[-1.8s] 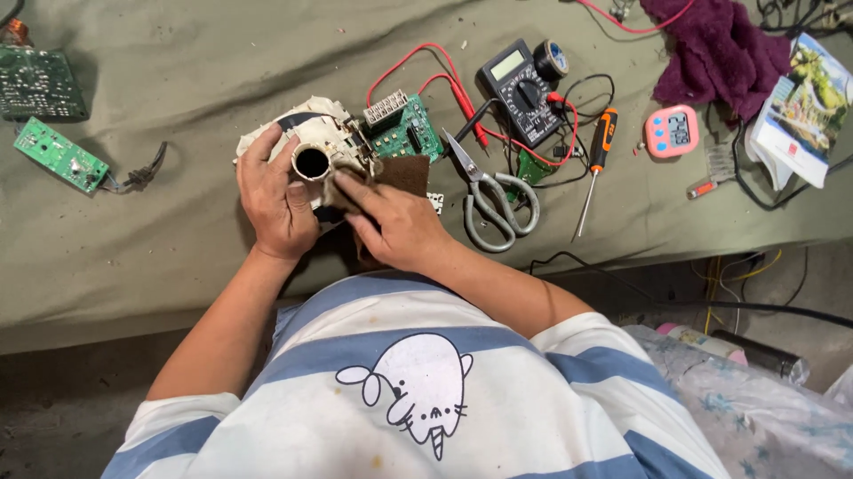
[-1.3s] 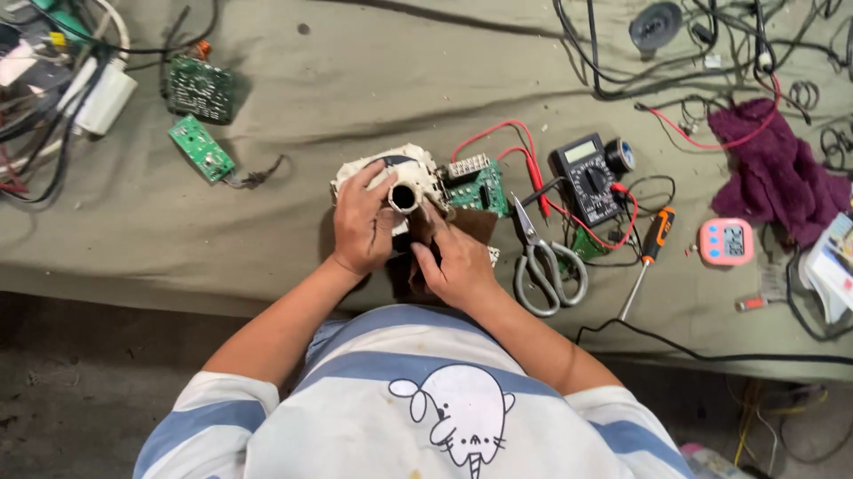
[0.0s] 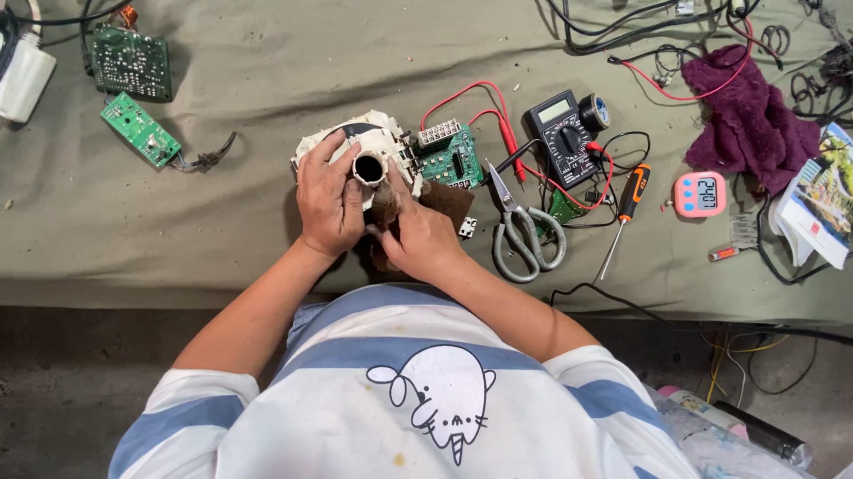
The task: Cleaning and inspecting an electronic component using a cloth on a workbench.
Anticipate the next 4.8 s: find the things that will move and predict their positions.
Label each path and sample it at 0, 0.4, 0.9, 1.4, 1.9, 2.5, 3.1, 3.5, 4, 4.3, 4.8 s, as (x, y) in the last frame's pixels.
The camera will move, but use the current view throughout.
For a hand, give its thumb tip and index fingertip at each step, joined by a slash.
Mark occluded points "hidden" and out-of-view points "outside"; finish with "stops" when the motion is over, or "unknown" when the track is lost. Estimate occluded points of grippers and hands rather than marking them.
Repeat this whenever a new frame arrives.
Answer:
white deflection yoke with copper coil: (357, 166) (356, 166) (355, 171) (354, 174) (358, 176) (346, 165) (344, 156) (340, 148) stops
brown cloth: (420, 213) (416, 214) (417, 227) (423, 227) (420, 228) (439, 229) (418, 210) (389, 209) (382, 212) stops
left hand: (349, 182)/(357, 146) (353, 182)/(357, 145) (360, 182)/(357, 144) (332, 187)/(312, 155) (352, 188)/(365, 143) (350, 174)/(362, 135) (374, 160)/(337, 109) (356, 167)/(340, 126) (346, 162)/(338, 123) (347, 163)/(339, 125) (351, 169)/(342, 126)
right hand: (385, 231)/(392, 157) (381, 235)/(389, 174) (385, 236)/(384, 201) (400, 232)/(405, 200) (397, 237)/(395, 202) (438, 233)/(443, 206) (424, 164)/(416, 151) (377, 174)/(380, 164) (388, 172)/(376, 159) (387, 169)/(375, 159) (389, 170)/(386, 166)

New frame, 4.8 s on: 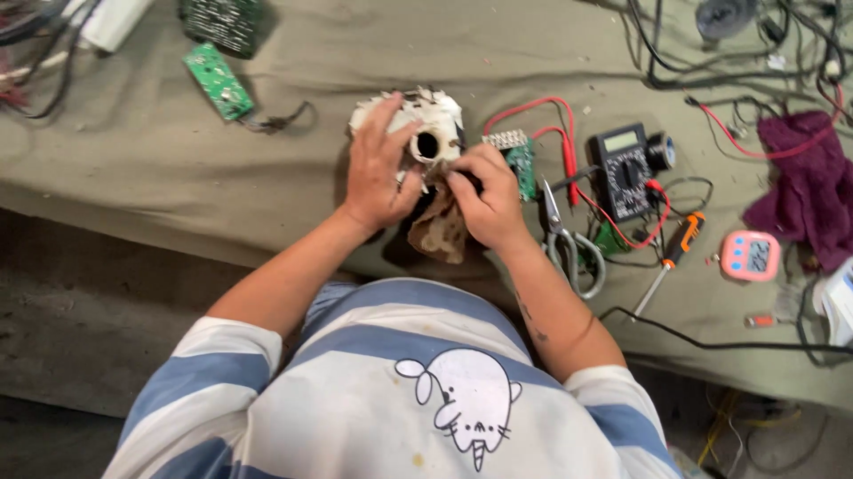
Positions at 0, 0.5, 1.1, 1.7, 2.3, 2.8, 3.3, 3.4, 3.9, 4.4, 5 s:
white deflection yoke with copper coil: (413, 144) (408, 148) (406, 148) (410, 148) (421, 153) (418, 155) (420, 154) (423, 155) (439, 172) (438, 181) (441, 198)
brown cloth: (439, 220) (431, 230) (436, 226) (431, 224) (463, 252) (462, 248) (467, 246) (470, 246) (474, 256) (469, 260) (485, 254)
left hand: (416, 165)/(418, 123) (421, 165)/(418, 122) (419, 165)/(417, 123) (416, 164)/(420, 123) (412, 162)/(406, 118) (387, 102)/(393, 95) (412, 130)/(407, 101) (416, 138)/(410, 103) (449, 210)/(446, 168) (453, 213)/(447, 172) (456, 240)/(453, 201)
right hand: (454, 174)/(450, 169) (439, 189)/(449, 182) (443, 173)/(465, 158) (451, 166)/(459, 156) (494, 217)/(496, 204) (494, 211)/(498, 203) (504, 207)/(504, 201) (510, 207)/(508, 201) (507, 207)/(508, 199) (494, 214)/(497, 206) (481, 199)/(484, 199)

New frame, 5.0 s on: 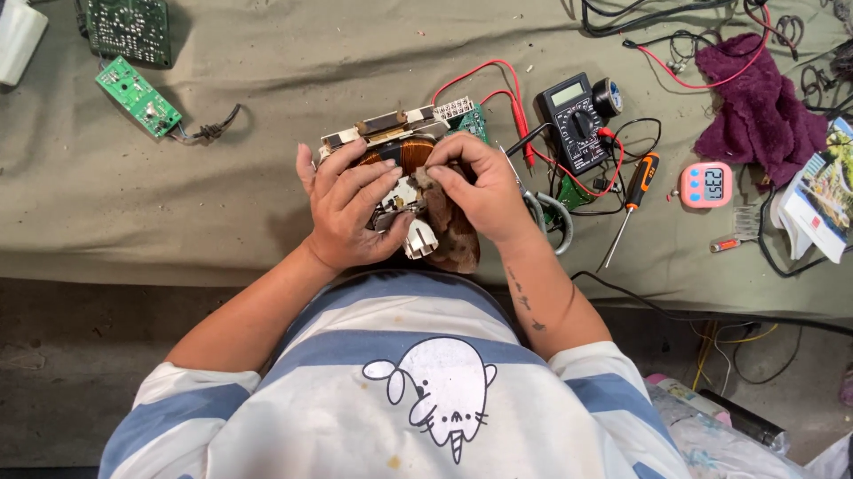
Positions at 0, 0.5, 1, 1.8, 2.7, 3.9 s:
white deflection yoke with copper coil: (391, 176) (390, 168) (391, 156) (390, 152) (373, 145) (369, 149)
brown cloth: (448, 226) (442, 225) (431, 218) (437, 213) (537, 179) (541, 180)
left hand: (414, 216)/(403, 177) (411, 205)/(402, 165) (405, 192)/(397, 148) (401, 183)/(392, 143) (345, 128)/(322, 85) (402, 154)/(381, 109)
right hand: (432, 171)/(435, 170) (432, 168)/(430, 159) (430, 145)/(420, 145) (458, 138)/(448, 144) (591, 162)/(592, 154) (466, 173)/(468, 167)

